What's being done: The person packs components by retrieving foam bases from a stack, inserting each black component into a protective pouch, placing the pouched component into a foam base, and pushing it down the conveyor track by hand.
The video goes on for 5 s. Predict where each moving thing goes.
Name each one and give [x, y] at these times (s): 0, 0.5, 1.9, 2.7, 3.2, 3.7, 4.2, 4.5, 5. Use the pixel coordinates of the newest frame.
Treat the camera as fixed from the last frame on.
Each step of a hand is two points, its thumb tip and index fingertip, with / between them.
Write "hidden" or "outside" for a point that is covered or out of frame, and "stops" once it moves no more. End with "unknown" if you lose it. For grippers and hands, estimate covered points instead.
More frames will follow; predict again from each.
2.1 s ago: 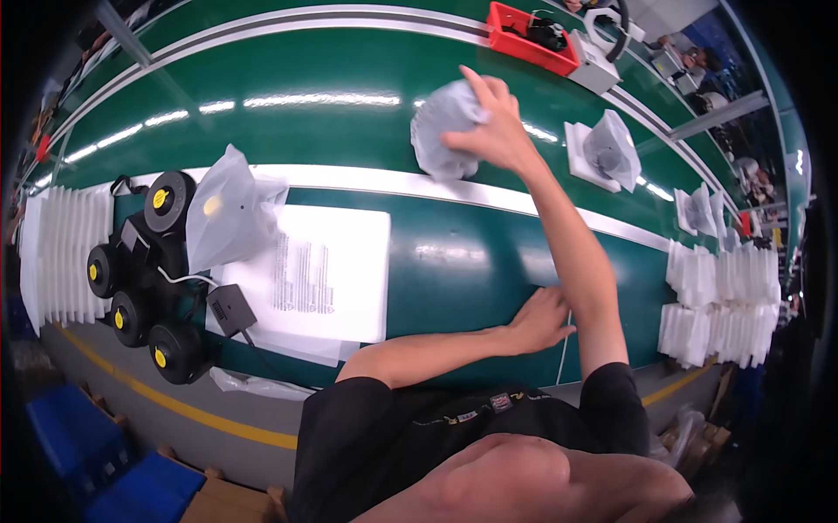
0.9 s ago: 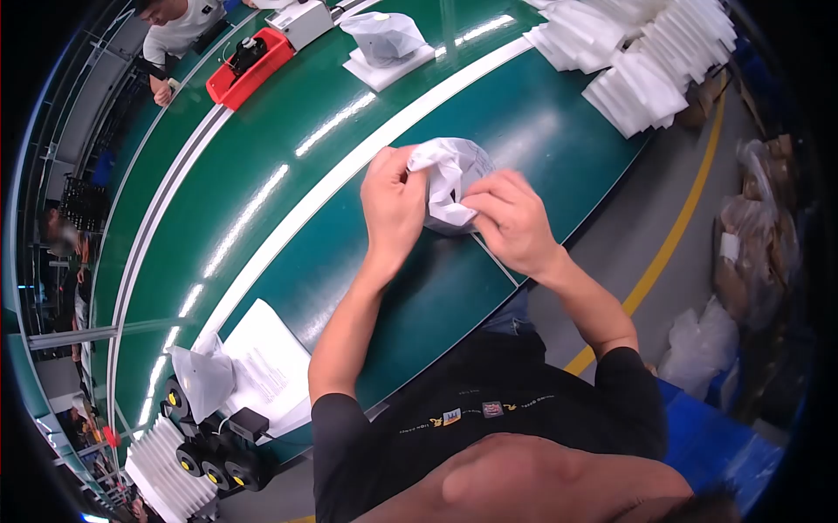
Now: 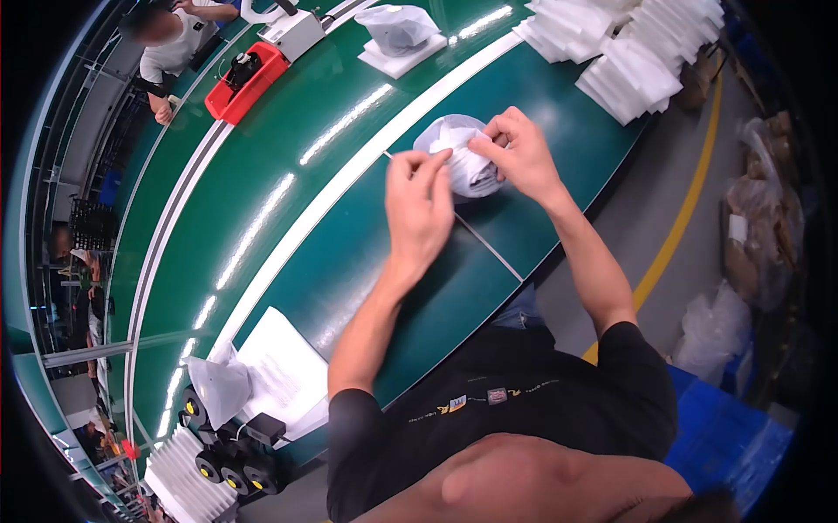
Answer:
black component in white pouch: [458, 156] [461, 141] [572, 156] [404, 183] [417, 194] [319, 94] [332, 60] stops
white foam base: hidden hidden [515, 37] [396, 239] [387, 234] [315, 133] [340, 85] stops
black component in white pouch: [220, 388] [220, 388] [220, 388] [220, 388] [220, 388] [222, 378] [220, 375] [198, 298] [322, 201]
white foam base: hidden hidden hidden hidden hidden hidden hidden [622, 81] [484, 180]
left hand: [449, 177]/[449, 158] [440, 151]/[435, 135] [472, 69]/[486, 63] [433, 250]/[438, 231] [428, 252]/[428, 240] [204, 366]/[174, 371] [218, 372]/[181, 367] [194, 318]/[153, 331] [275, 242]/[291, 210]
right hand: [473, 144]/[483, 144] [471, 181]/[464, 155] [574, 174]/[556, 172] [465, 179]/[456, 187] [470, 193]/[481, 211] [349, 111]/[353, 130] [513, 78]/[513, 69] [631, 68]/[649, 74] [472, 196]/[476, 182]

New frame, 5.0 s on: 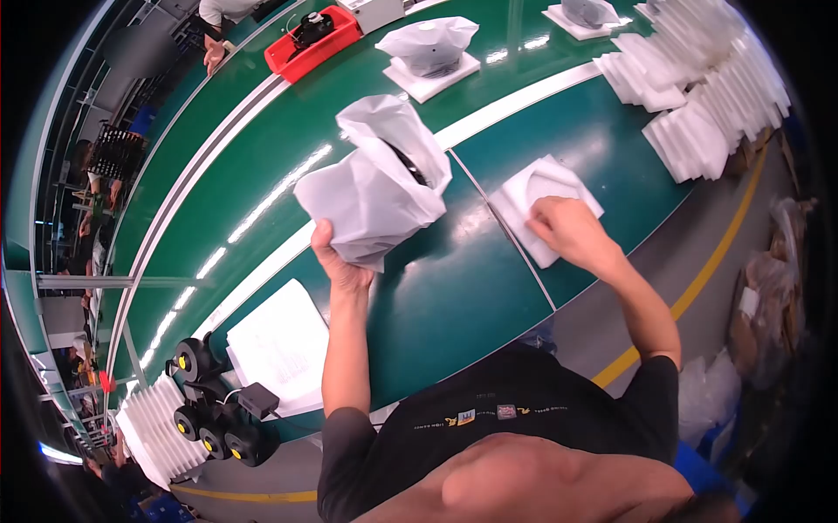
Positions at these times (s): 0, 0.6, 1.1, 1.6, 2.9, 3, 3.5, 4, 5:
black component in white pouch: [376, 186] [397, 211] [404, 233] [415, 231] [444, 235] [458, 236] [632, 167] [563, 166] [423, 54]
white foam base: [545, 207] [552, 204] [552, 204] [552, 204] [552, 204] [552, 204] [550, 210] [536, 220] [413, 87]
left hand: [324, 220]/[343, 188] [356, 257]/[327, 193] [358, 248]/[377, 196] [363, 231]/[398, 198] [400, 223]/[437, 206] [417, 215]/[459, 209] [508, 231]/[531, 221] [530, 246]/[542, 236] [200, 333]/[164, 342]
right hand: [532, 220]/[538, 207] [460, 209]/[473, 218] [467, 234]/[438, 222] [466, 249]/[461, 234] [509, 271]/[492, 239] [513, 265]/[506, 231] [635, 210]/[626, 202] [577, 196]/[565, 197] [437, 80]/[439, 104]

